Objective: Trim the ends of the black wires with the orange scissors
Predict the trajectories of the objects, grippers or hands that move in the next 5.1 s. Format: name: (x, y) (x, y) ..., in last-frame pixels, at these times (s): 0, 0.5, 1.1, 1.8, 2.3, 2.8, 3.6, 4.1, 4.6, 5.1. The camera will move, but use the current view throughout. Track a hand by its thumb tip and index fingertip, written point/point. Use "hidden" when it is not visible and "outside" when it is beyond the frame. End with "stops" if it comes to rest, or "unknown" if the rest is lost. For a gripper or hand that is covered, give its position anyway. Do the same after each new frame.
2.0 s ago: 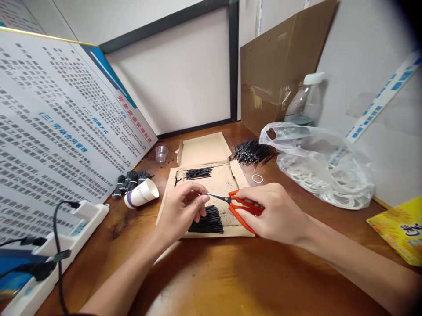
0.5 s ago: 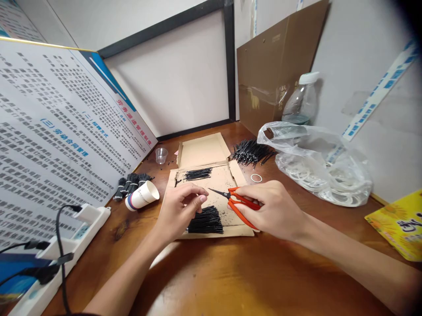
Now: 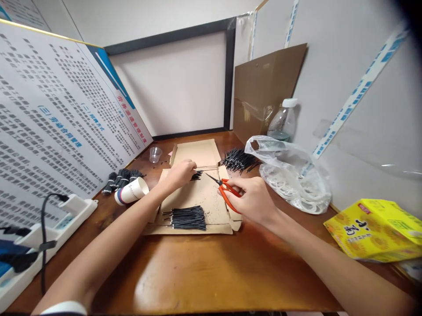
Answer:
orange-handled scissors: (224, 186) (224, 190) (223, 195) (221, 202) stops
left hand: (195, 169)/(196, 174) (194, 209)/(198, 206) (187, 200)/(190, 205) (192, 196)/(198, 201) (193, 198)/(200, 203) stops
right hand: (224, 188)/(230, 197) (224, 192)/(226, 197) (222, 197)/(226, 201) (220, 204)/(223, 208) (220, 206)/(221, 208) (218, 208)/(221, 210) (219, 207)/(221, 211) (218, 209)/(216, 210) (217, 207)/(218, 210) (218, 206)/(220, 212)

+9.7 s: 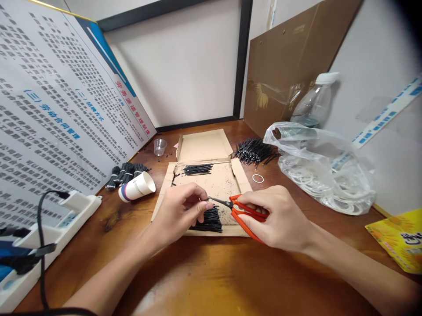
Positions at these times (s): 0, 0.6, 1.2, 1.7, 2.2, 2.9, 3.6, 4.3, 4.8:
orange-handled scissors: (236, 206) (236, 206) (235, 207) (241, 190) (240, 188) (239, 193) (236, 202) stops
short black wire: (208, 198) (208, 198) (207, 199) (192, 181) (198, 176) stops
left hand: (212, 202)/(206, 206) (211, 202)/(205, 206) (213, 203)/(205, 206) (195, 183)/(190, 185) (196, 177)/(199, 179) (207, 207)/(209, 212) (205, 194)/(208, 200) (209, 196)/(211, 205) (210, 196)/(212, 203)
right hand: (239, 209)/(237, 213) (239, 209)/(236, 210) (236, 210)/(234, 210) (238, 193)/(243, 199) (239, 191)/(245, 197) (237, 195)/(244, 201) (235, 206)/(240, 213) (238, 205)/(237, 208) (238, 204)/(239, 208)

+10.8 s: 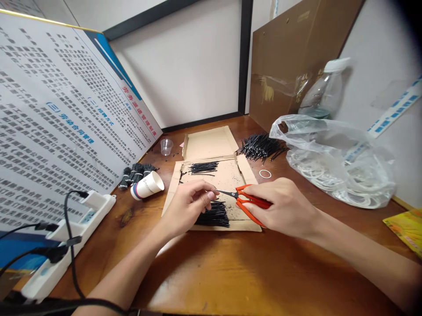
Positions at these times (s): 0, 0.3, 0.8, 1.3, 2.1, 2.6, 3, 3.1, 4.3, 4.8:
orange-handled scissors: (241, 197) (241, 197) (243, 188) (247, 177) (244, 184) (243, 187) (243, 190) (243, 190) (241, 193) (244, 183)
short black wire: (216, 191) (215, 191) (206, 188) hidden hidden hidden hidden hidden hidden hidden
short black wire: hidden hidden hidden hidden hidden (209, 198) (211, 186) (210, 187) (210, 189) hidden
left hand: (217, 193)/(219, 199) (217, 194)/(218, 199) (209, 189)/(212, 193) (204, 169)/(204, 176) (207, 198)/(208, 204) (206, 197)/(209, 201) (208, 189)/(211, 191) (208, 187)/(212, 191) (211, 190)/(213, 194) (206, 166)/(209, 170)
right hand: (245, 197)/(242, 201) (245, 199)/(242, 202) (245, 188)/(250, 196) (250, 180)/(254, 187) (247, 186)/(247, 188) (246, 188)/(243, 190) (244, 192)/(244, 194) (245, 191)/(245, 196) (244, 196)/(244, 200) (245, 185)/(252, 193)

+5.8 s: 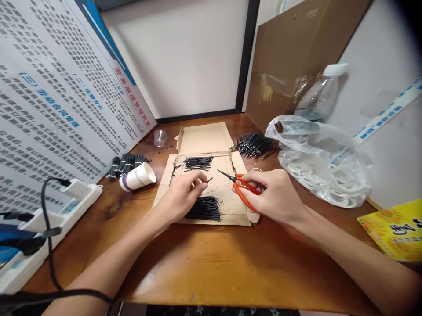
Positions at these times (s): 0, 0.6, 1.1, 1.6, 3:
orange-handled scissors: (239, 182) (235, 190) stops
left hand: (204, 184)/(206, 187) (207, 184)/(212, 188) (207, 185)/(212, 192) stops
right hand: (236, 184)/(242, 190) (233, 193)/(234, 194) (234, 193)/(234, 196) (235, 193)/(238, 199) (236, 194)/(237, 199)

